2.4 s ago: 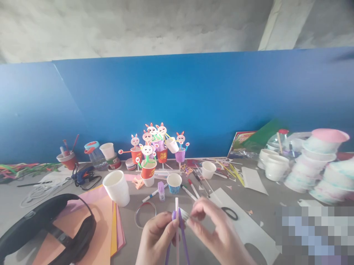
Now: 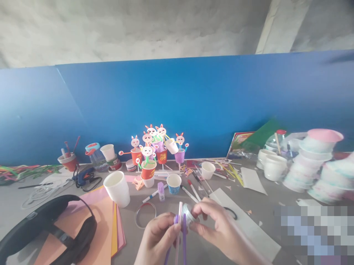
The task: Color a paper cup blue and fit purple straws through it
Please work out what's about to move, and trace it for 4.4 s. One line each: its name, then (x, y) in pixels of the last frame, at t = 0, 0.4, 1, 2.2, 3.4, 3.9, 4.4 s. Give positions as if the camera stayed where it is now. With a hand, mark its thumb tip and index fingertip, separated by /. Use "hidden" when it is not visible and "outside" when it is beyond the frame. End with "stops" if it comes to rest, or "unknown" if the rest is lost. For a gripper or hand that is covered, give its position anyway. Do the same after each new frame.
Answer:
clear tape roll: (189, 215) (192, 214) (187, 209) (183, 209) (185, 206) stops
left hand: (182, 223)/(189, 233) (178, 219)/(182, 233) (176, 221)/(182, 227) (184, 224)/(188, 240) (184, 220)/(185, 227) (183, 221)/(189, 232) (180, 223)/(185, 236)
right hand: (191, 221)/(195, 223) (194, 221)/(195, 219) (192, 218)/(179, 216) (184, 219)/(181, 228) (187, 215)/(181, 217) (188, 217)/(184, 220) (193, 218)/(187, 216)

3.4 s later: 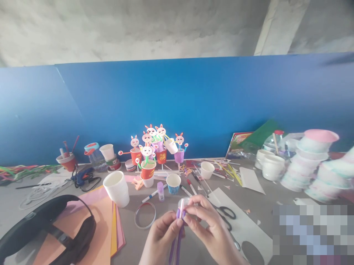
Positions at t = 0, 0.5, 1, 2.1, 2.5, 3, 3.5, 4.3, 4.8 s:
bundle of purple and pink straws: (178, 233) (179, 234) (178, 234) (177, 237) (183, 240) (184, 242) (183, 243) (182, 240) (183, 238)
clear tape roll: (185, 205) (186, 205) (184, 204) (189, 215) (188, 214) (189, 222) (188, 226) (189, 234) (192, 237)
left hand: (183, 219)/(185, 227) (183, 220)/(188, 231) (180, 222)/(185, 235) (184, 233)/(188, 245) (191, 237)/(191, 252) (191, 230)/(191, 248) (193, 232)/(189, 252) (188, 231)/(189, 247) (186, 231)/(187, 249)
right hand: (187, 214)/(181, 217) (187, 217)/(183, 219) (193, 217)/(186, 215) (192, 207)/(180, 208) (192, 214)/(181, 205) (191, 231)/(190, 227) (187, 227)/(190, 232) (187, 223)/(190, 229) (190, 214)/(200, 237)

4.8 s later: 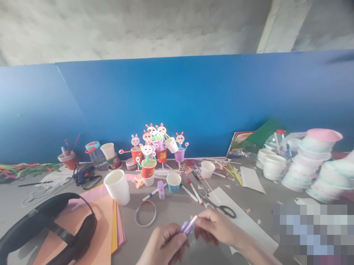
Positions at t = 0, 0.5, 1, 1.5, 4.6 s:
bundle of purple and pink straws: (183, 236) (186, 240) (188, 246) (187, 244) (183, 241)
clear tape roll: (192, 236) (187, 230) (184, 222) (181, 218) (186, 223)
left hand: (186, 230)/(187, 247) (193, 240)/(191, 254) (190, 249)/(190, 264) (192, 246)/(190, 261) (184, 241)/(188, 259)
right hand: (191, 212)/(199, 236) (183, 221)/(198, 236) (182, 228)/(190, 226) (180, 222)/(185, 221) (192, 215)/(190, 238)

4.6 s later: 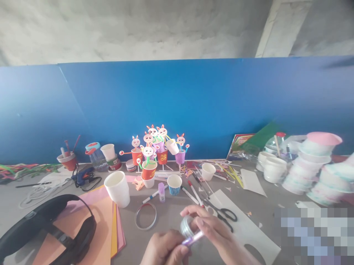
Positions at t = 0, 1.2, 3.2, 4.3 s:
bundle of purple and pink straws: (185, 244) (186, 238) (174, 230) (174, 233)
clear tape roll: (188, 226) (183, 217) (192, 239) (189, 228)
left hand: (186, 245)/(190, 264) (187, 234)/(189, 255) (178, 223)/(178, 242) (178, 224)/(177, 231)
right hand: (194, 218)/(192, 241) (180, 215)/(181, 229) (203, 246)/(205, 246) (214, 224)/(210, 217)

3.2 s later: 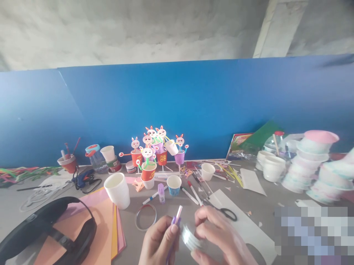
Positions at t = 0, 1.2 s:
clear tape roll: (191, 239) (188, 228)
left hand: (177, 224)/(177, 242) (177, 224)/(177, 232)
right hand: (202, 245)/(204, 246) (213, 224)/(209, 217)

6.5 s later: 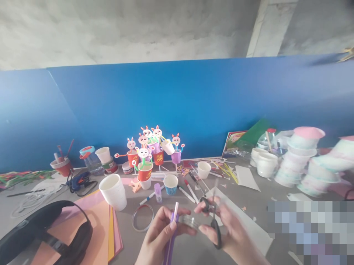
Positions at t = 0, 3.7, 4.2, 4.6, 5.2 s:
bundle of purple and pink straws: (171, 233) hidden (169, 229) (173, 231) (176, 224)
clear tape roll: (191, 222) (219, 184) stops
black-handled scissors: (211, 215) (230, 203) (228, 208) (230, 213) (230, 213)
right hand: (202, 227)/(201, 215) (235, 208)/(237, 214) (238, 213)/(241, 214) (184, 221)/(182, 224) (174, 208)/(176, 205)

